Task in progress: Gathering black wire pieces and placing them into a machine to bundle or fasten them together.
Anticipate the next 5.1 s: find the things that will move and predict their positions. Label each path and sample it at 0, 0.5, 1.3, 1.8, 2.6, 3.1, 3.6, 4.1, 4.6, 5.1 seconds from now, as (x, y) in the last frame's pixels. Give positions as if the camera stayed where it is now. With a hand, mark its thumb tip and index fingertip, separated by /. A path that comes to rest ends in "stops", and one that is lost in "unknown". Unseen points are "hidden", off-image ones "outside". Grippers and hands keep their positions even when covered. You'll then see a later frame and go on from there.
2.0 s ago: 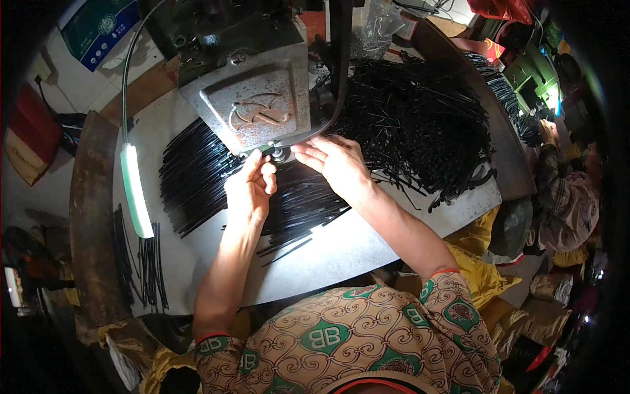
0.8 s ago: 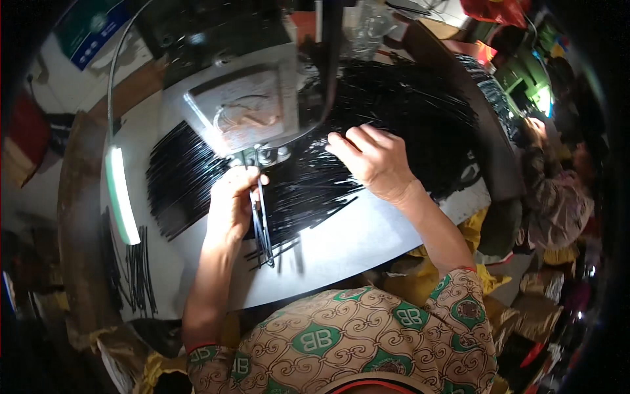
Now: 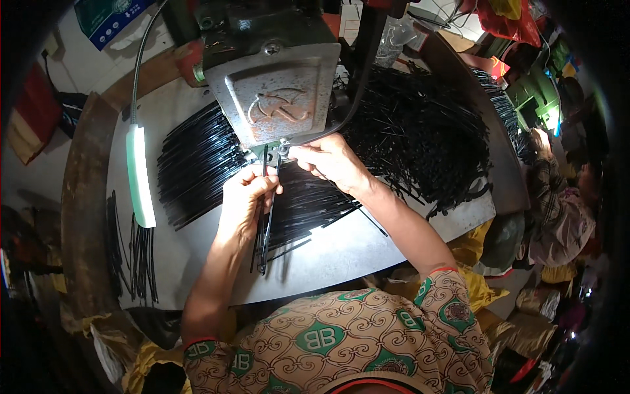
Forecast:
thin black rod: (343, 194) (338, 195) (336, 197) (327, 208) (298, 212) (287, 214) hidden hidden hidden hidden
left hand: (276, 177)/(275, 174) (275, 176)/(276, 175) (276, 176)/(276, 175) (275, 177)/(273, 184) (281, 163)/(273, 168) (275, 167)/(263, 167) (188, 210)/(180, 195) (258, 186)/(258, 180) (255, 187)/(254, 182) (262, 179)/(263, 174)
right hand: (295, 151)/(299, 162) (293, 153)/(299, 164) (293, 155)/(299, 168) (295, 161)/(297, 170) (287, 155)/(285, 166) (349, 135)/(345, 142) (354, 153)/(352, 149) (354, 152)/(348, 149) (351, 145)/(351, 141) (343, 152)/(334, 146)

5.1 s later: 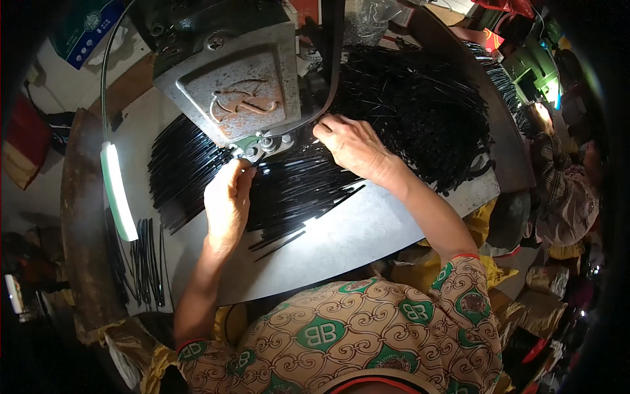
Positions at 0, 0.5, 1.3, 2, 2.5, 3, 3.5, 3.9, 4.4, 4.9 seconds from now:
short black rib: (239, 172) (255, 154) (255, 156) (256, 152) (263, 145) (305, 162) (322, 143) (296, 134) stops
left hand: (249, 173)/(250, 168) (253, 166)/(253, 158) (252, 172)/(253, 161) (250, 164)/(251, 155) (253, 164)/(250, 151) (245, 202)/(245, 202) (213, 194)/(216, 187) (247, 180)/(246, 159) (251, 179)/(250, 161) (250, 175)/(251, 158)
right hand: (332, 137)/(322, 132) (294, 156)/(297, 159) (287, 150)/(290, 156) (284, 149)/(286, 153) (283, 147)/(284, 155) (299, 147)/(299, 158) (320, 121)/(318, 129) (311, 128)/(305, 132) (304, 127)/(295, 129) (303, 131)/(296, 129)

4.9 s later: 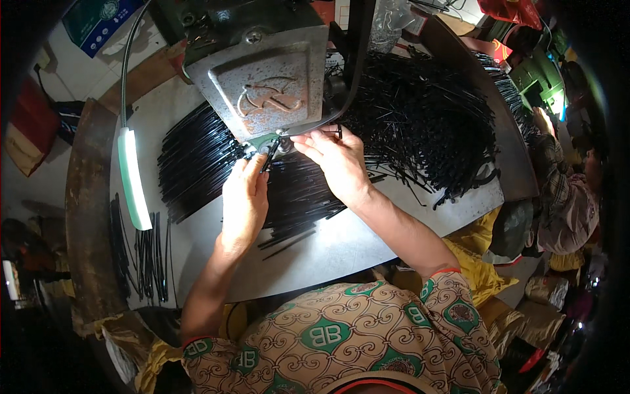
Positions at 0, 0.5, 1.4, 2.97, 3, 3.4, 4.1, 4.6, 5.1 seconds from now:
black folding rib assembly: (268, 161) (268, 160) (255, 168) (289, 135) (290, 136) (294, 137) (295, 189) (271, 207) (267, 208)
left hand: (263, 173)/(265, 157) (263, 173)/(265, 156) (248, 185)/(248, 185) (258, 137)/(268, 144) (258, 138)/(268, 145) (258, 140)/(269, 147) (267, 157)/(268, 158) (277, 166)/(278, 167) (275, 168)/(275, 167)
right hand: (318, 132)/(311, 130) (318, 132)/(312, 131) (325, 135)/(322, 138) (326, 118)/(311, 122) (326, 118)/(311, 122) (329, 125)/(319, 128) (438, 138)/(437, 133) (323, 154)/(325, 151) (296, 144)/(296, 152)

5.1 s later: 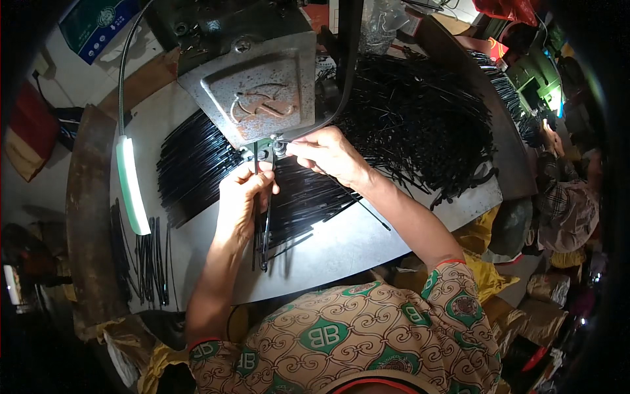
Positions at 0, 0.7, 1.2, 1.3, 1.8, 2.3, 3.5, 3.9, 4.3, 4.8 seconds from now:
black folding rib assembly: (265, 212) (266, 211) (265, 210) (268, 208) (270, 207) (273, 207) (272, 210) (182, 244) hidden hidden
thin black rod: (345, 191) (340, 192) (324, 201) (317, 203) (304, 205) (300, 207) (288, 212) hidden hidden hidden
left hand: (272, 172)/(272, 171) (273, 172)/(273, 169) (272, 174)/(270, 179) (273, 170)/(271, 177) (276, 164)/(272, 171) (277, 160)/(270, 165) (276, 162)/(264, 166) (180, 214)/(171, 202) (274, 186)/(273, 181) (279, 181)/(277, 174)
right hand: (292, 148)/(293, 156) (287, 148)/(290, 158) (289, 154)/(290, 164) (286, 151)/(288, 161) (281, 149)/(284, 163) (280, 149)/(281, 161) (343, 132)/(340, 137) (378, 144)/(375, 143) (381, 162)/(378, 163) (370, 140)/(372, 139)

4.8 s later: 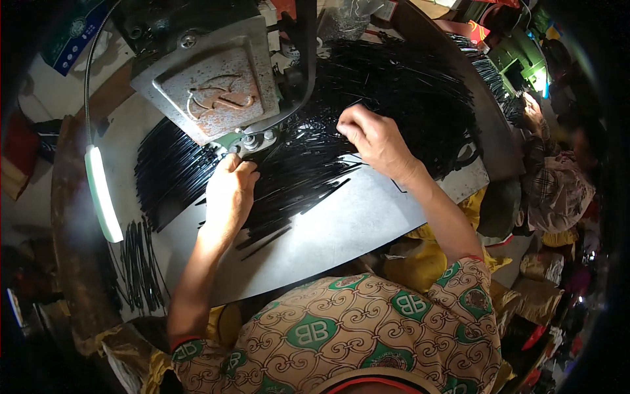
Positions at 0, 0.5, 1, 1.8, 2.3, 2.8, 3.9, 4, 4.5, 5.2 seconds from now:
short black rib: hidden hidden (237, 160) (237, 152) (245, 140) (299, 154) (282, 126) stops
left hand: (254, 176)/(252, 168) (244, 177)/(241, 168) (242, 179)/(244, 166) (241, 155)/(238, 147) (243, 156)/(240, 148) (210, 192)/(211, 190) (237, 166)/(233, 148) (238, 166)/(234, 150) stops
right hand: (344, 127)/(346, 125) (284, 144)/(277, 140) (273, 146)/(272, 151) (265, 144)/(264, 147) (265, 144)/(265, 150) (288, 142)/(290, 152) (285, 126)/(279, 129) (285, 126)/(278, 129) (280, 128)/(275, 130) (279, 129)/(272, 132)

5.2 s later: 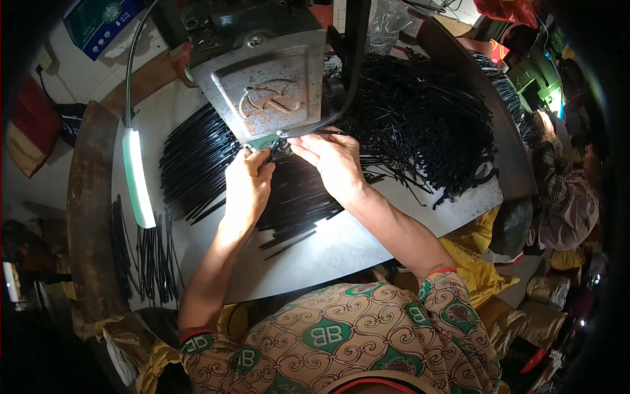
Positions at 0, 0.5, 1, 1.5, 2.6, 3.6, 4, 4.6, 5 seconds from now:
black folding rib assembly: (269, 158) (269, 157) (253, 162) (265, 192) (267, 147) (286, 138) (286, 138) (287, 141) (309, 157)
left hand: (271, 168)/(268, 153) (269, 167)/(267, 152) (262, 163)/(263, 151) (270, 199)/(271, 206) (282, 171)/(286, 167) (257, 142)/(268, 148) (255, 144)/(267, 149) (257, 148)/(268, 152) (258, 153)/(263, 155)
right hand: (311, 136)/(304, 138) (309, 135)/(305, 136) (324, 128)/(317, 130) (308, 170)/(311, 175) (323, 124)/(313, 130) (317, 127)/(304, 128) (317, 125)/(306, 128) (315, 131)/(307, 133) (395, 152)/(391, 145)

